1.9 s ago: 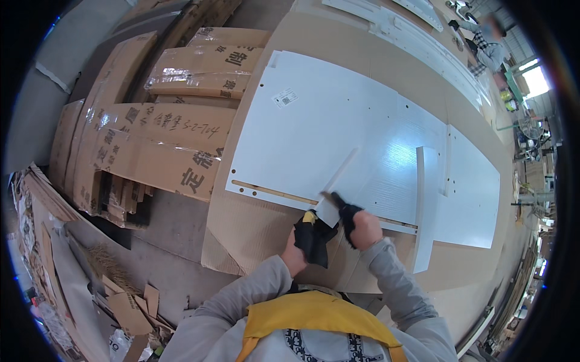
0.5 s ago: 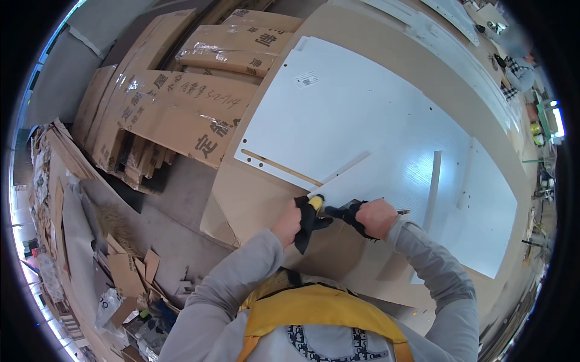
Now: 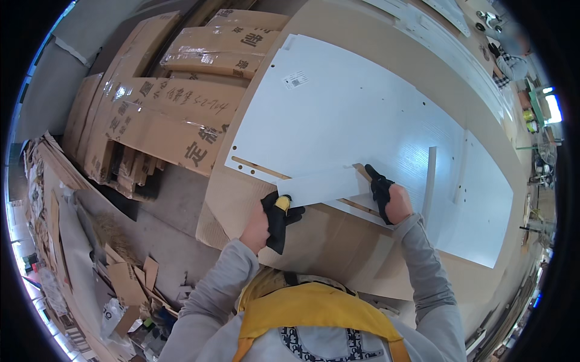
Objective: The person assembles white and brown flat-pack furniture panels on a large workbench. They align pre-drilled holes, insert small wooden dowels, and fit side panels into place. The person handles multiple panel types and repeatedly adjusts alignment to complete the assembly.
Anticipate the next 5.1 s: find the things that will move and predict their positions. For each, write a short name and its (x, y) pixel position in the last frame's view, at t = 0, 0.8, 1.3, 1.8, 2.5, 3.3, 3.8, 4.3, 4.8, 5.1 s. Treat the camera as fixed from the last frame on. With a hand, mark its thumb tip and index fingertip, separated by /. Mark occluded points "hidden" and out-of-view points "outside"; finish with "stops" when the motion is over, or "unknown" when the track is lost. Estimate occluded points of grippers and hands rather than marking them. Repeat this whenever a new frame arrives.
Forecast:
short white drilled panel: (319, 186) (325, 186) (319, 177) (323, 178) (327, 179) (336, 180) (333, 181) (333, 181) (332, 177) (335, 176)
metal scraper blade: (370, 178) (285, 204) (377, 196) (363, 174) (368, 225) (370, 163) (355, 182) (352, 188) (342, 201) (339, 199)
left hand: (284, 200)/(290, 194) (271, 198)/(284, 198) (285, 206)/(279, 181) (311, 189)/(326, 162) (310, 180)/(330, 159) (319, 214)/(330, 177) (314, 212)/(323, 180) (310, 215)/(318, 183) (295, 223)/(299, 196) (310, 203)/(318, 175)
right hand: (379, 192)/(381, 192) (299, 233)/(301, 233) (386, 210)/(387, 207) (382, 174)/(380, 172) (372, 232)/(370, 227) (385, 178)/(387, 179) (365, 194)/(369, 197) (358, 200)/(363, 204) (351, 220)/(355, 221) (348, 220)/(353, 222)

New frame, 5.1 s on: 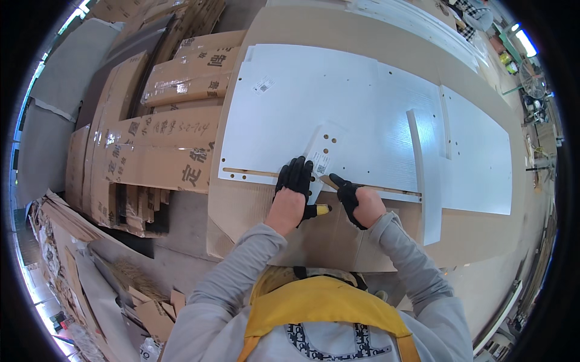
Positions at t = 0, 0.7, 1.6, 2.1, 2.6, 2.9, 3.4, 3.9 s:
short white drilled panel: (321, 163) (319, 161) (321, 167) (312, 173) (309, 175) (311, 183) (315, 173) (309, 168)
metal scraper blade: (333, 185) (331, 179) (327, 199) (349, 190) (350, 194) (355, 198) (335, 187) (331, 180)
left hand: (304, 195)/(304, 166) (308, 182)/(306, 162) (321, 152)/(315, 156) (300, 165)/(293, 163) (289, 170)/(290, 149) (280, 193)/(289, 161) (302, 196)/(293, 164) (307, 201)/(301, 169)
right hand: (347, 202)/(352, 203) (349, 196)/(353, 196) (333, 228)/(337, 227) (360, 211)/(357, 203) (358, 214)/(355, 204) (364, 215)/(360, 202) (344, 208)/(341, 199) (346, 200)/(348, 199)

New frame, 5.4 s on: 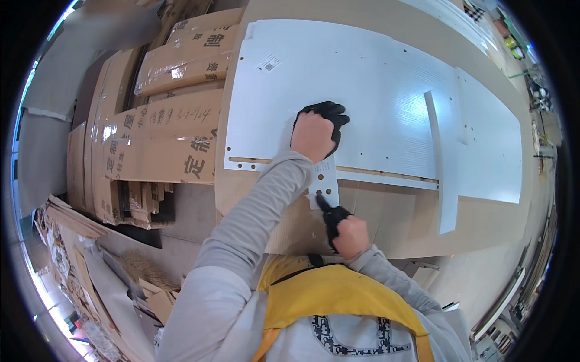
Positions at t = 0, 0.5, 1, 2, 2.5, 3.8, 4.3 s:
short white drilled panel: (323, 163) (323, 156) (361, 175) (378, 190) (417, 145) (419, 59) (419, 59)
long narrow white drilled panel: (448, 160) (448, 160) (448, 160) (448, 160) (448, 160) (407, 164) (386, 168)
metal scraper blade: (322, 205) (359, 193) (379, 216) (408, 219) (453, 174) (451, 171) (431, 160)
left hand: (332, 131)/(342, 124) (308, 123)/(302, 97) (274, 157)/(274, 129) (356, 184)/(358, 148) (380, 100)/(384, 91) (408, 227)/(406, 223) (381, 235)/(384, 222)
right hand: (333, 235)/(337, 234) (343, 206)/(348, 198) (368, 218)/(368, 218) (401, 229)/(399, 224) (454, 176)/(455, 167) (453, 180)/(447, 179) (436, 183)/(420, 197)

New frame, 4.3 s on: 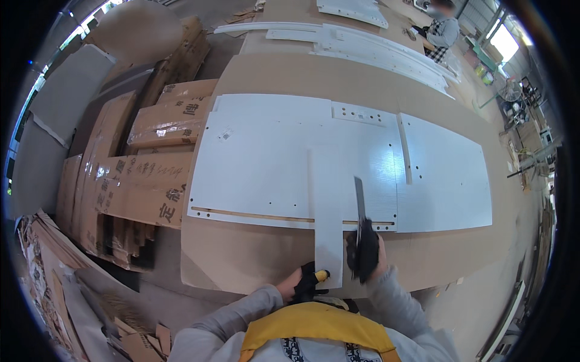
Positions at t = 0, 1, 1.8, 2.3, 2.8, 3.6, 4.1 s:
long narrow white drilled panel: (328, 217) (329, 215) (323, 215) (303, 208) (300, 206) (312, 194) (332, 195)
metal scraper blade: (361, 204) (331, 151) (314, 277) (343, 152) (333, 146) (302, 243) (342, 247)
left hand: (323, 276)/(328, 265) (326, 277)/(328, 260) (283, 280)/(295, 278) (276, 272)/(277, 265) (263, 272)/(264, 264) (280, 254)/(283, 248) (328, 224)/(330, 209)
right hand: (369, 223)/(353, 237) (330, 163)/(335, 163) (343, 295)/(345, 292) (361, 161)/(360, 162) (355, 150)/(352, 153) (332, 257)/(333, 254) (358, 262)/(356, 257)

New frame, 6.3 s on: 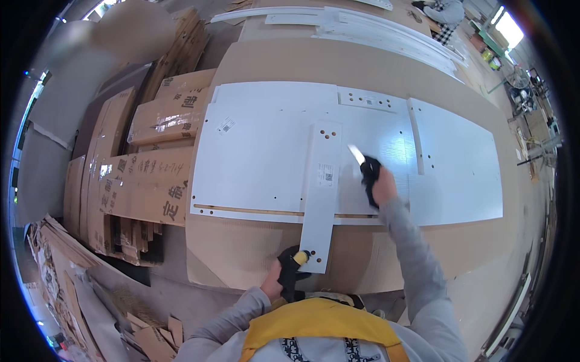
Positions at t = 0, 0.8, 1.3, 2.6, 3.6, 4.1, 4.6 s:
long narrow white drilled panel: (323, 195) (313, 192) (333, 185) (332, 192) (337, 193) (335, 193) (329, 193)
metal scraper blade: (359, 157) (333, 190) (354, 270) (391, 221) (344, 130) (330, 131) (331, 242)
left hand: (296, 259)/(300, 251) (286, 258)/(288, 248) (295, 252)/(296, 240) (352, 276)/(361, 247) (341, 266)/(337, 259) (336, 266)/(334, 256) (298, 252)/(308, 251)
right hand: (372, 173)/(368, 168) (360, 200)/(360, 200) (363, 285)/(363, 279) (385, 247)/(382, 239) (339, 140)/(344, 145) (342, 144)/(345, 147) (360, 263)/(361, 261)

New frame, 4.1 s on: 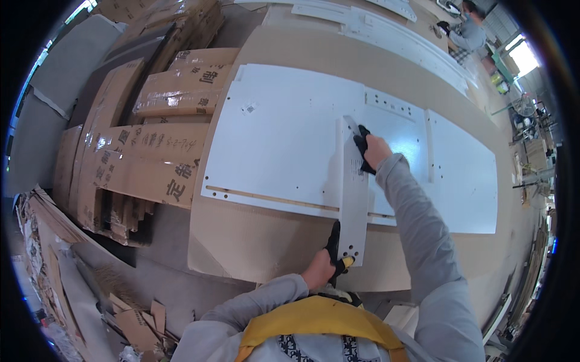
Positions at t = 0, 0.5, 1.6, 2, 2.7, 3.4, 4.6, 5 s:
long narrow white drilled panel: (354, 190) (348, 189) (344, 186) (357, 188) (427, 172) (423, 169) (436, 302) (430, 330)
metal scraper blade: (354, 129) (342, 238) (380, 256) (379, 251) (435, 216) (429, 215) (379, 338) (381, 355)
left hand: (346, 262)/(343, 252) (309, 245)/(319, 245) (268, 276)/(264, 272) (274, 257)/(282, 224) (330, 263)/(339, 242) (355, 266)/(361, 248) (366, 332)/(374, 324) (360, 345)/(363, 341)
right hand: (365, 143)/(366, 146) (368, 261)/(369, 259) (369, 262)/(367, 263) (371, 255)/(367, 252) (433, 215)/(428, 214) (425, 215)/(422, 213) (379, 335)/(383, 328) (380, 353)/(383, 347)

